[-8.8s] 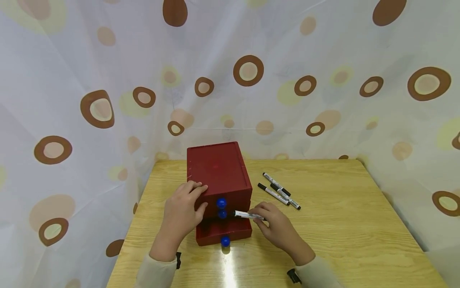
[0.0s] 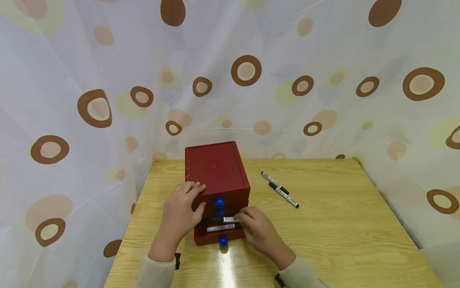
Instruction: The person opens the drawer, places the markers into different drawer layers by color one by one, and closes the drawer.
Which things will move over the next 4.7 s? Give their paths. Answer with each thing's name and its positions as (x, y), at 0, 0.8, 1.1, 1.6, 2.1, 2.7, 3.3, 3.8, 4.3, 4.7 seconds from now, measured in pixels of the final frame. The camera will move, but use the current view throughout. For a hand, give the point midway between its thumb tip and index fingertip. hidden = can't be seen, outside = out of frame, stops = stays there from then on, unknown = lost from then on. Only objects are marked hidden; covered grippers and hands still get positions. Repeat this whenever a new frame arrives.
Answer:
right hand: (242, 218) (240, 220) (244, 217) (256, 209) (264, 200) (272, 192) (281, 191) (285, 190) stops

